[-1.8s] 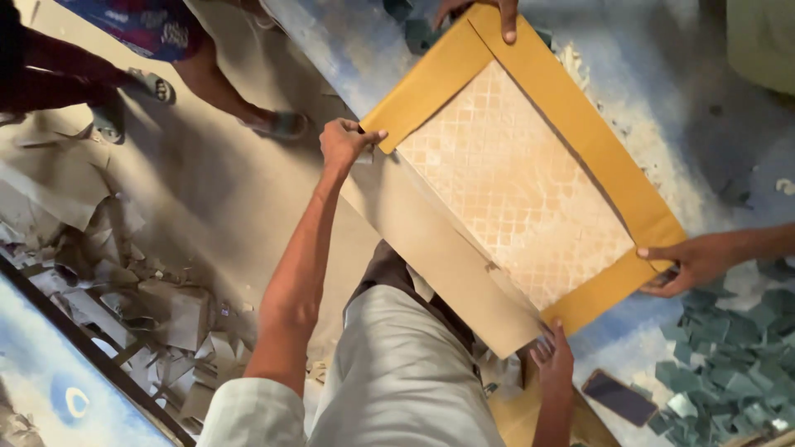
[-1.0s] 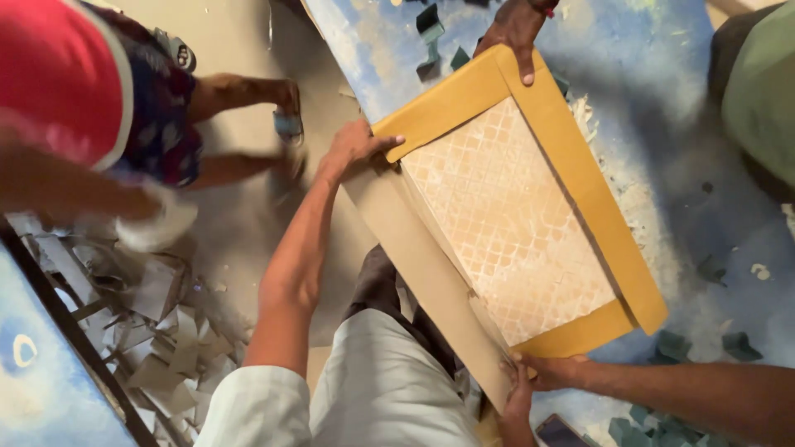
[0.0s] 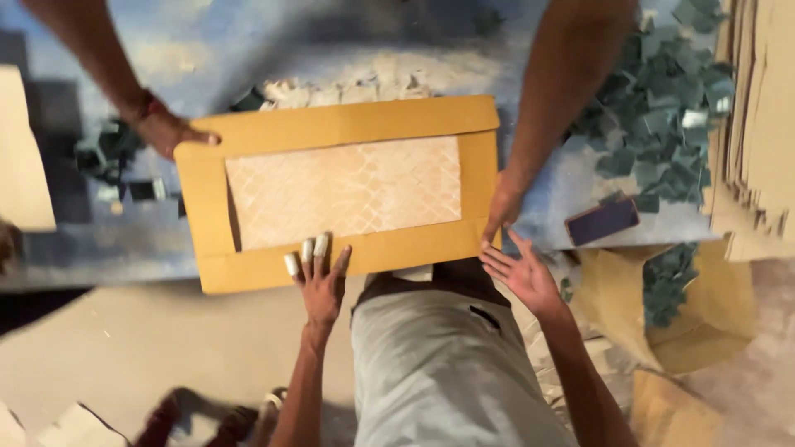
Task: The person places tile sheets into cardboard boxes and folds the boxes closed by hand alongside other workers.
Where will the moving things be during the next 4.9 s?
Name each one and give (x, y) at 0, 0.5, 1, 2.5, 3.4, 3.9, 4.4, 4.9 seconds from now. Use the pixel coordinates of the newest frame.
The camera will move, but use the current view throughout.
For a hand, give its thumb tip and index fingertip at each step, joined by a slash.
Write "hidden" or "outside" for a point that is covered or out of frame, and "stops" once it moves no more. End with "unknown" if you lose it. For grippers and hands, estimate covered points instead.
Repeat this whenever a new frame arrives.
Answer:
yellow cardboard box: (342, 192) (353, 117) outside hidden hidden hidden hidden hidden
yellow cardboard box: (776, 112) (776, 112) outside (473, 104) (392, 183) (421, 157) (351, 133) (351, 133)
stack of beige tiles: (344, 192) (351, 114) outside hidden hidden hidden hidden hidden
left hand: (340, 270)/(350, 247) (412, 210)/(395, 186) (464, 219)/(444, 208) (398, 179)/(360, 147) (393, 260)/(378, 264) (450, 287)/(446, 282) (518, 299)/(503, 296) (604, 246)/(578, 230)
right hand: (529, 240)/(506, 229) (613, 239)/(617, 230) (733, 170)/(781, 158) (510, 251)/(501, 236) (480, 219)/(466, 199) (539, 248)/(524, 229) (629, 166)/(633, 173) (641, 167)/(643, 178)

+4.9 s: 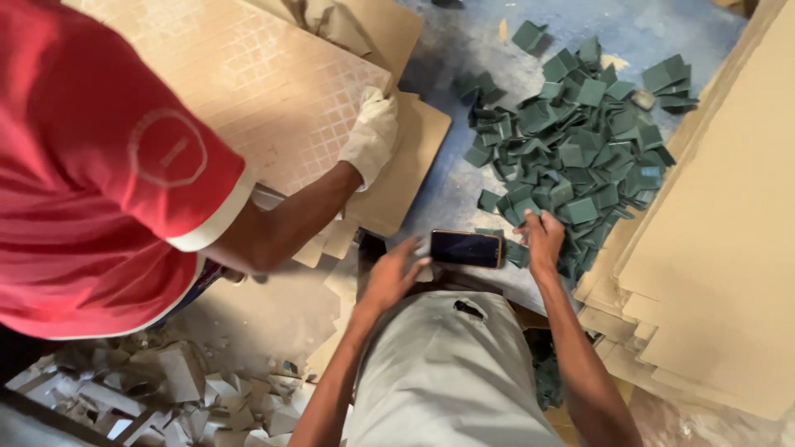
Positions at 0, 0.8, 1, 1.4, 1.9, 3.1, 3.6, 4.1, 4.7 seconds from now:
green plastic corner protector: (528, 226) (388, 239) (376, 215) (234, 116) (81, 14) (108, 66) (92, 87) (100, 93) (100, 86)
green plastic corner protector: hidden (460, 209) (438, 182) (398, 155) (408, 161) (392, 174) (371, 165) (372, 164) (367, 176)
left hand: (427, 261)/(419, 236) (389, 244)/(390, 232) (381, 217)/(378, 208) (225, 113)/(232, 113) (89, 13)/(92, 36) (106, 58)/(115, 68) (87, 75)/(102, 87) (93, 82)/(106, 92) (92, 76)/(106, 84)
right hand: (528, 211)/(526, 224) (470, 198)/(470, 201) (435, 179)/(435, 175) (394, 144)/(396, 152) (397, 158)/(401, 163) (384, 169)/(391, 176) (364, 158)/(376, 163) (360, 159)/(387, 163) (356, 171)/(384, 177)

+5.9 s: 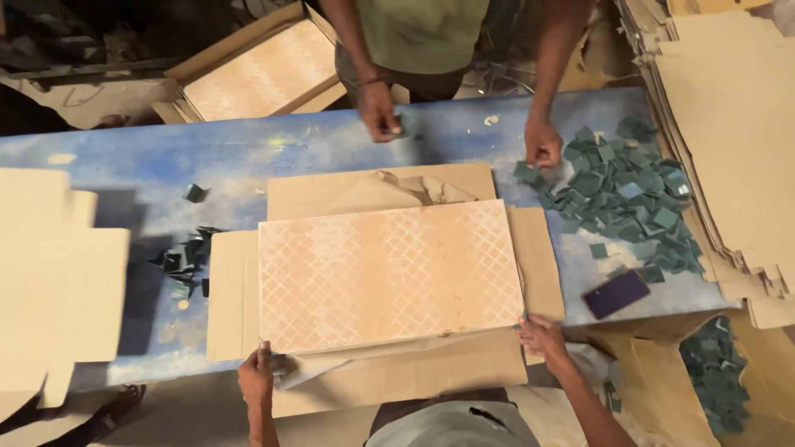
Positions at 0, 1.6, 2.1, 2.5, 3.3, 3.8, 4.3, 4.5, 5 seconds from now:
yellow cardboard box: (388, 286) (395, 263) (399, 254) (401, 255) (402, 223) (401, 251) (392, 250) (397, 255) (387, 247)
stack of beige tiles: (390, 276) (390, 276) (390, 276) (390, 276) (390, 276) (390, 276) (368, 264) (376, 262) (383, 243)
left hand: (266, 342)/(266, 349) (271, 358)/(270, 361) (277, 341)/(267, 328) (312, 352)/(271, 323) (300, 299)/(305, 316) (287, 305)/(287, 322) (252, 307)/(245, 309) (263, 320)/(250, 318) (378, 324)/(375, 291)
right hand: (521, 320)/(527, 318) (528, 275)/(529, 276) unknown

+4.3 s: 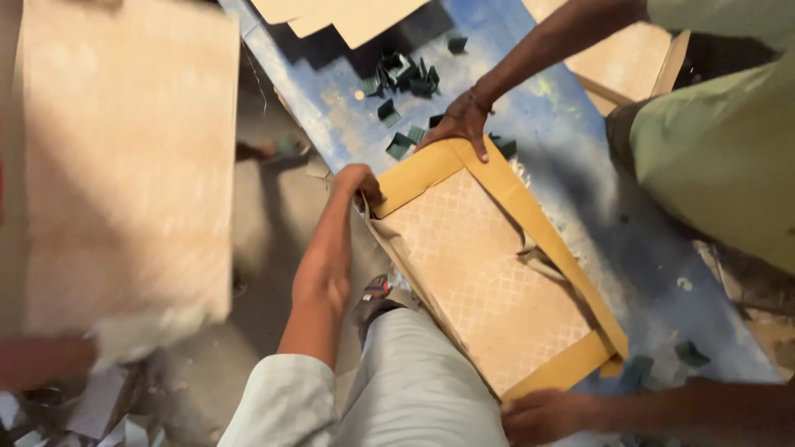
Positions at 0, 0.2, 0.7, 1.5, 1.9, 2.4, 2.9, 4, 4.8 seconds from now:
yellow cardboard box: (487, 273) (489, 285) (498, 275) (588, 156) stops
yellow cardboard box: hidden hidden hidden outside outside outside outside (451, 250) (420, 244)
stack of beige tiles: (484, 279) (490, 287) (504, 279) (650, 181) stops
left hand: (382, 162)/(377, 156) (377, 184)/(372, 168) (418, 298)/(450, 285) outside outside/(447, 435) outside outside (344, 265)/(354, 262) (360, 289)/(325, 279)
right hand: (549, 415)/(537, 420) (574, 396)/(558, 393) outside outside outside outside outside (427, 371)/(428, 357) (456, 353)/(459, 333)

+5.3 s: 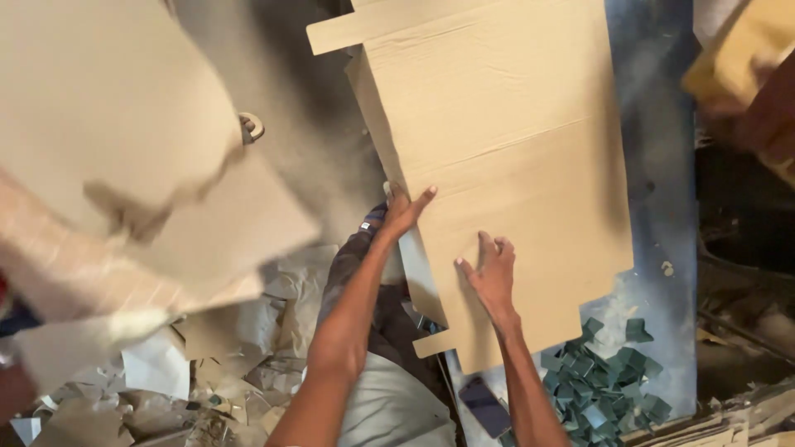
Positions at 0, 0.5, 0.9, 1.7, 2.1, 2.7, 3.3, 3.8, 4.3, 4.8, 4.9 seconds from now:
yellow cardboard box: (497, 168) (456, 200) (492, 111) stops
green plastic corner protector: hidden hidden hidden (429, 360) (421, 374) (396, 342) (295, 50) outside outside outside outside
green plastic corner protector: hidden hidden hidden hidden (525, 343) (471, 324) (430, 268) (392, 292) (396, 283) (411, 295) (409, 283)
torn brown paper sheet: (124, 137) (124, 137) (124, 137) (124, 137) (124, 137) (124, 137) (279, 122) (96, 128) hidden hidden hidden
left hand: (435, 190)/(393, 181) (367, 217)/(346, 206) (349, 353)/(350, 328) (437, 362)/(432, 347) (412, 381)/(423, 369) (401, 341)/(401, 325) (288, 40)/(298, 71) outside outside outside outside
right hand: (459, 259)/(484, 232) (431, 318)/(448, 288) (468, 395)/(477, 388) (464, 384)/(472, 367) (525, 342)/(526, 335) (471, 326)/(473, 318) (423, 269)/(437, 259) (385, 294)/(380, 299) (397, 287)/(392, 279) (406, 294)/(404, 287) (407, 288)/(406, 282)

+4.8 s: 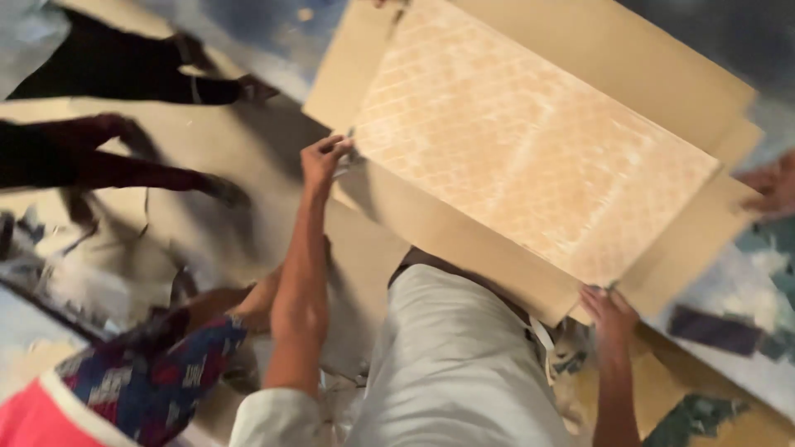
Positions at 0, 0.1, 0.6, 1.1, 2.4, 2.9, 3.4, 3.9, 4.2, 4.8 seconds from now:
yellow cardboard box: (532, 143) (532, 143) (520, 140) (507, 139) (511, 98) (478, 130) (461, 162) (467, 188) (483, 192) (503, 186)
stack of beige tiles: (532, 139) (532, 139) (532, 139) (532, 139) (532, 139) (532, 139) (452, 160) (485, 194) (534, 212) (566, 207)
green plastic corner protector: (609, 288) (596, 280) (588, 277) (595, 267) hidden hidden hidden hidden hidden hidden
left hand: (348, 144)/(338, 137) (344, 140)/(317, 131) (339, 142)/(314, 129) (336, 144)/(327, 132) (348, 108)/(339, 129) (328, 119)/(311, 114) (309, 150)/(317, 151) (449, 250)/(474, 237) (458, 254)/(480, 240) (488, 263)/(485, 229)
right hand: (602, 291)/(597, 287) (598, 285)/(594, 281) (591, 280)/(606, 290) (590, 269)/(600, 263) (584, 246)/(572, 243) (556, 275)/(553, 259) (584, 303)/(568, 289) (575, 301)/(561, 288) (611, 359)/(606, 346) outside

